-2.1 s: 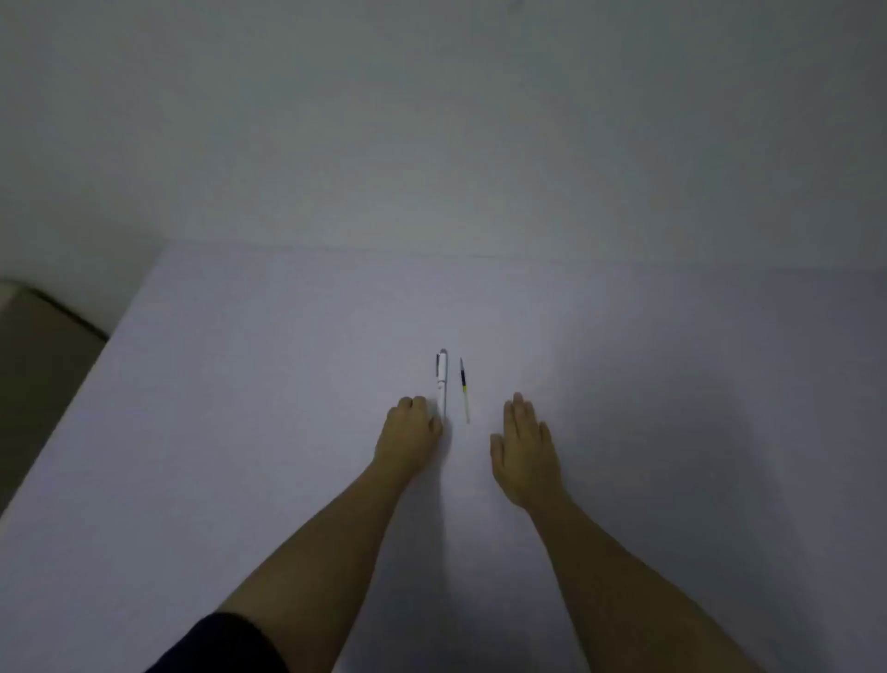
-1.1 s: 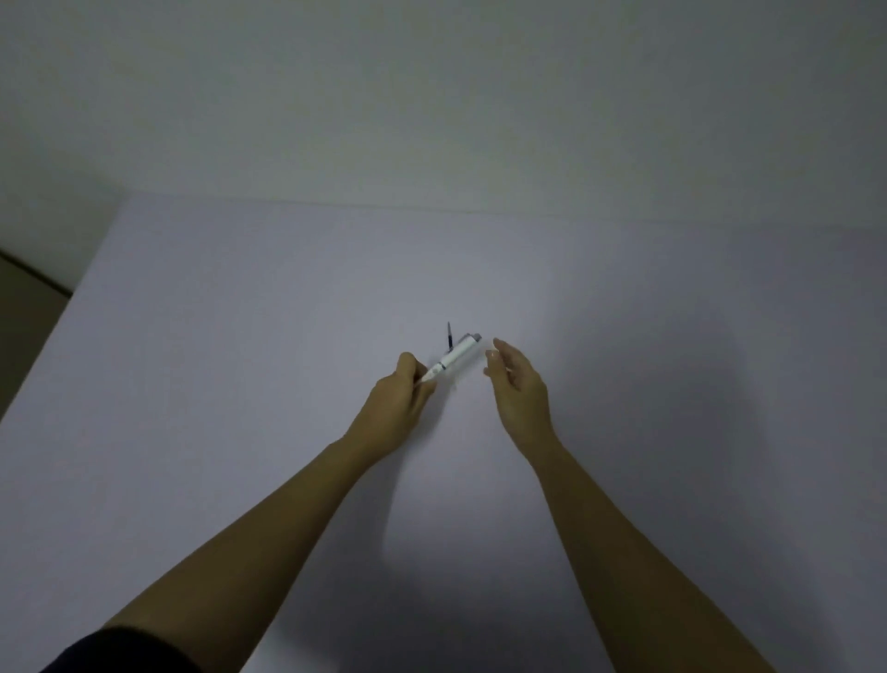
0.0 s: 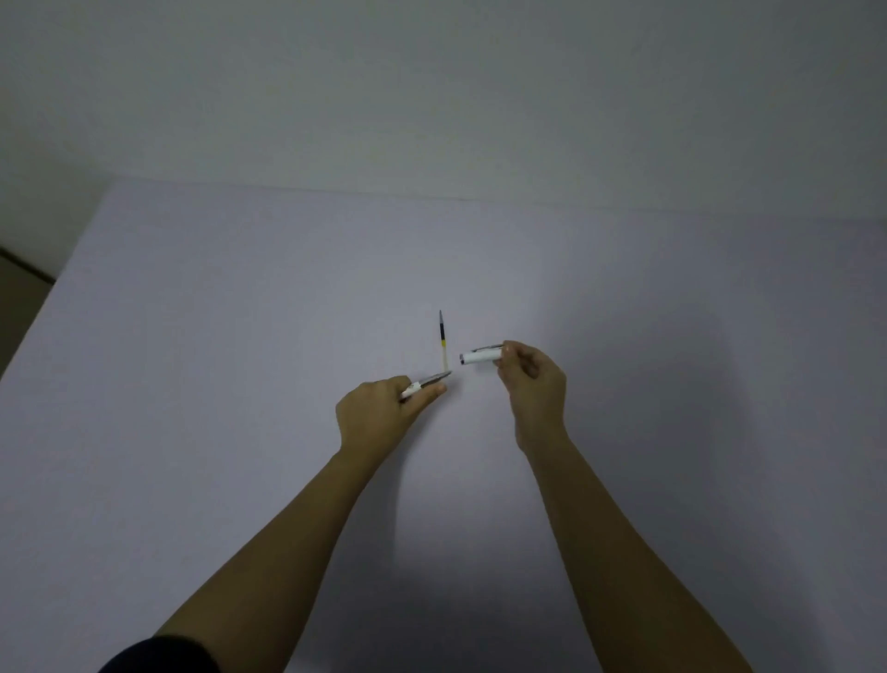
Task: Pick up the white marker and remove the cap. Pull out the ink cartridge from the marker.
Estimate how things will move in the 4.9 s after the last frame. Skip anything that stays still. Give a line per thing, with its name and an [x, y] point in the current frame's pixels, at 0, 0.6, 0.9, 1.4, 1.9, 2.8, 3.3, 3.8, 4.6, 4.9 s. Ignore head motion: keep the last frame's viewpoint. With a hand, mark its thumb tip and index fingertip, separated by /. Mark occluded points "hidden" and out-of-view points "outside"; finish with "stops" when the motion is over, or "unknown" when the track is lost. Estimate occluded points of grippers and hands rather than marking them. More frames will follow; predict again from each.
white marker barrel: [396, 398] [406, 389] [409, 388] [445, 389] [435, 388] [433, 396] [429, 392] [429, 394] [423, 397] [423, 399]
white marker cap with clip: [482, 355] [475, 411] stops
silver conical marker tip: [435, 377] [429, 361] [435, 357] [473, 366] [480, 378] [482, 389] [480, 385] [482, 384] [480, 386] [476, 390]
left hand: [441, 387]/[401, 412] [416, 378]/[415, 392] [416, 379]/[421, 384] [448, 381]/[459, 387] [445, 386]/[439, 393] [440, 394]/[443, 397] [438, 396]/[439, 383] stops
right hand: [504, 351]/[500, 347] [496, 396]/[494, 394] [501, 382]/[503, 381] [477, 352]/[467, 357] [485, 374]/[478, 381] [483, 386]/[478, 381] [475, 389]/[468, 373] [474, 373]/[470, 373] [473, 387]/[462, 375] [470, 383]/[467, 384]

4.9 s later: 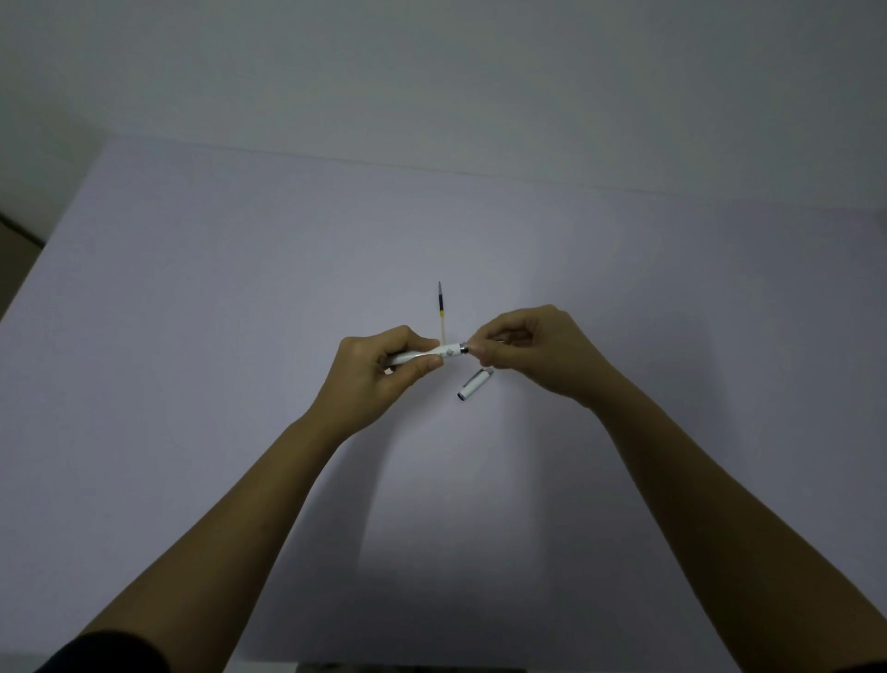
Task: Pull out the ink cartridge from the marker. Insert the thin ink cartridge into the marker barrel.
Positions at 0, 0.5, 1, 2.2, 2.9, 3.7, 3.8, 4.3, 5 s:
white marker barrel: [424, 355] [423, 354] [426, 351] [437, 371] [433, 364] [434, 366] [425, 361] [414, 332] [401, 333]
silver conical marker tip: [477, 347] [478, 339] [479, 340] [509, 348] [485, 392] stops
white ink cartridge with black point: hidden hidden hidden [457, 333] [448, 325] [461, 296] [473, 279] [458, 306] [455, 312]
left hand: [436, 357]/[438, 347] [437, 353]/[442, 340] [438, 352]/[440, 339] [446, 372]/[437, 375] [440, 360]/[434, 365] [443, 362]/[437, 363] [435, 358]/[427, 360] [421, 327]/[414, 333] [409, 326]/[404, 332]
right hand: [470, 343]/[467, 344] [472, 341]/[474, 334] [479, 327]/[483, 338] [512, 335]/[511, 335] [495, 379]/[499, 392] [475, 274]/[473, 269] [487, 262]/[485, 261] [460, 296]/[470, 296] [443, 294]/[447, 290]

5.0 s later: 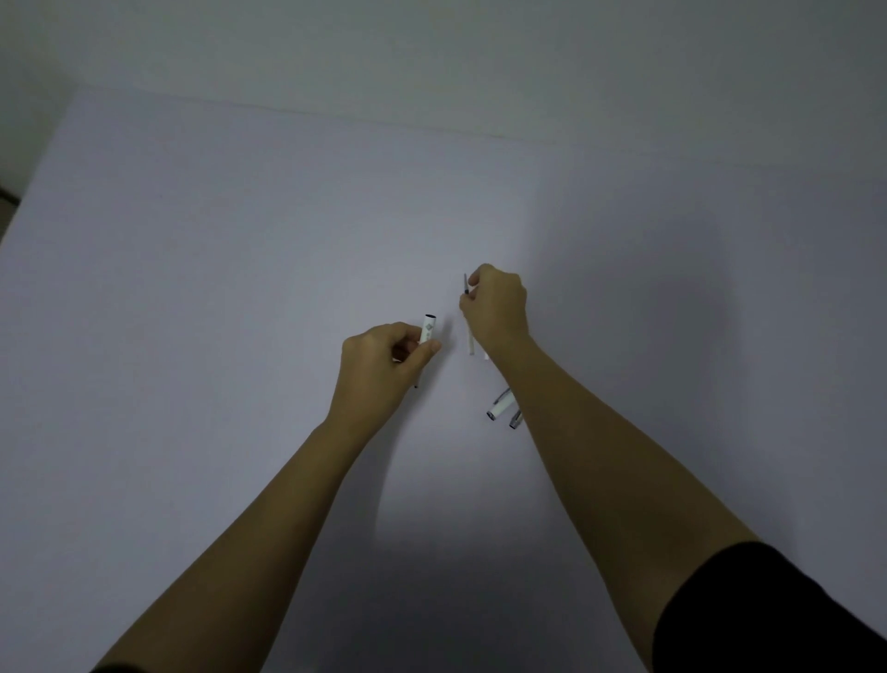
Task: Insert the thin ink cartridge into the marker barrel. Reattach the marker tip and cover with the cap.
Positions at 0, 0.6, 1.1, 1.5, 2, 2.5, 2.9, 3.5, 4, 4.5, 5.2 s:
white marker barrel: [424, 346] [436, 352] [439, 345] [445, 341] [458, 345] [458, 334] [456, 349] [461, 362] [459, 366] [447, 371] [466, 369]
silver conical marker tip: [517, 419] [517, 419] [517, 419] [517, 419] [517, 419] [531, 417] [562, 378] [573, 328] [547, 341] [531, 367] [532, 377]
thin clear ink cartridge with black and yellow band: [468, 314] [484, 287] [499, 299] [502, 311] [494, 332] [492, 307] [492, 329] [503, 352] [502, 357] [492, 372] hidden
left hand: [435, 338]/[428, 344] [449, 351]/[446, 341] [442, 347]/[449, 330] [442, 344]/[449, 328] [457, 351]/[455, 337] [459, 339]/[458, 329] [454, 354]/[460, 345] [457, 365]/[468, 352] [453, 370]/[464, 354] [437, 374]/[456, 359] [455, 375]/[469, 354]
right hand: [473, 291]/[477, 284] [490, 263]/[494, 253] [512, 275]/[519, 267] [519, 288]/[522, 283] [508, 309]/[501, 307] [522, 406]/[539, 402] [562, 360]/[567, 353] [578, 322]/[588, 317] [550, 331]/[559, 328] [528, 370]/[542, 364] [538, 349]/[531, 377]

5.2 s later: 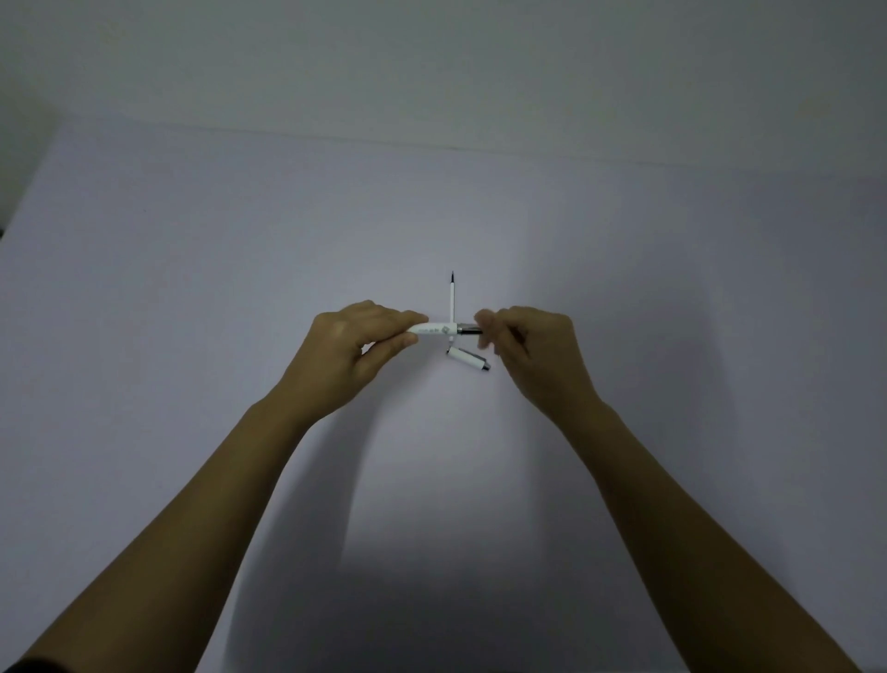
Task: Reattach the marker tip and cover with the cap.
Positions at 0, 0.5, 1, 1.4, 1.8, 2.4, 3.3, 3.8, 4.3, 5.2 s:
white marker barrel: [421, 330] [429, 329] [423, 327] [429, 332] [432, 331] [428, 334] [414, 346] [414, 336] [395, 317] [390, 312]
white marker cap with clip: [468, 358] [468, 358] [468, 358] [468, 358] [468, 358] [468, 358] [468, 358] [468, 358] [468, 358] [497, 303]
silver conical marker tip: [475, 329] [486, 325] [481, 321] [491, 329] [494, 330] [492, 330] [463, 342] [462, 334] [451, 304] [443, 303]
left hand: [411, 335]/[424, 318] [416, 330]/[431, 316] [412, 329]/[426, 316] [417, 335]/[431, 319] [420, 334]/[434, 318] [416, 338]/[429, 320] [404, 352]/[416, 331] [403, 344]/[415, 323] [385, 324]/[394, 302] [383, 314]/[394, 299]
right hand: [481, 309]/[479, 337] [491, 310]/[489, 325] [478, 320]/[479, 320] [475, 337]/[476, 307] [479, 339]/[486, 317] [477, 334]/[484, 323] [472, 331]/[470, 329] [471, 324]/[475, 323] [494, 314]/[490, 316] [506, 313]/[491, 294]

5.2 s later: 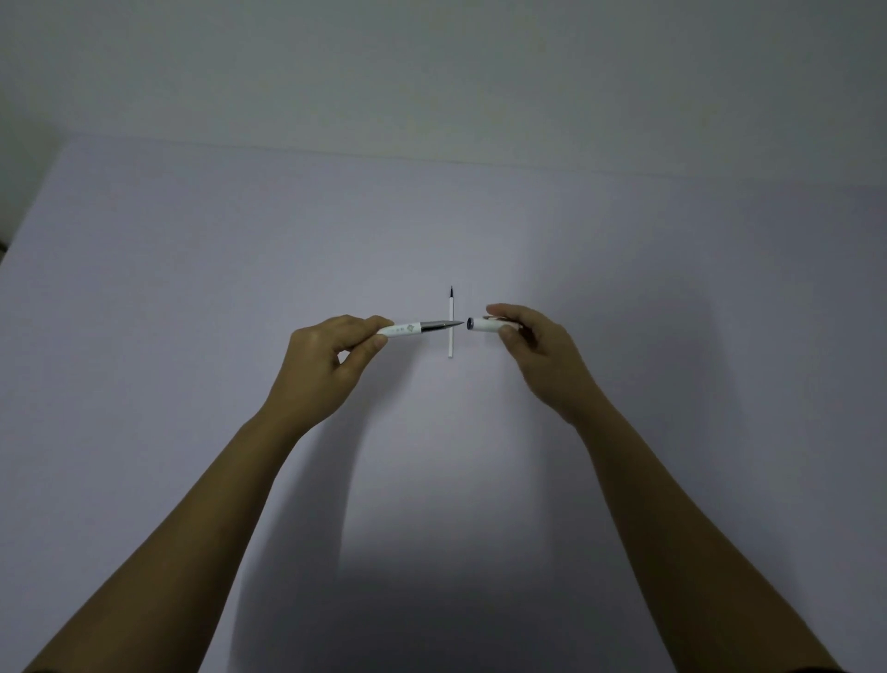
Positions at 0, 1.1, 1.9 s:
white marker barrel: [388, 332] [423, 341] [421, 328]
white marker cap with clip: [495, 323] [465, 293] [423, 289]
left hand: [381, 334]/[392, 318] [422, 348]/[418, 346] [418, 328]/[411, 343]
right hand: [505, 330]/[490, 311] [466, 279]/[461, 259] [468, 344]/[480, 312]

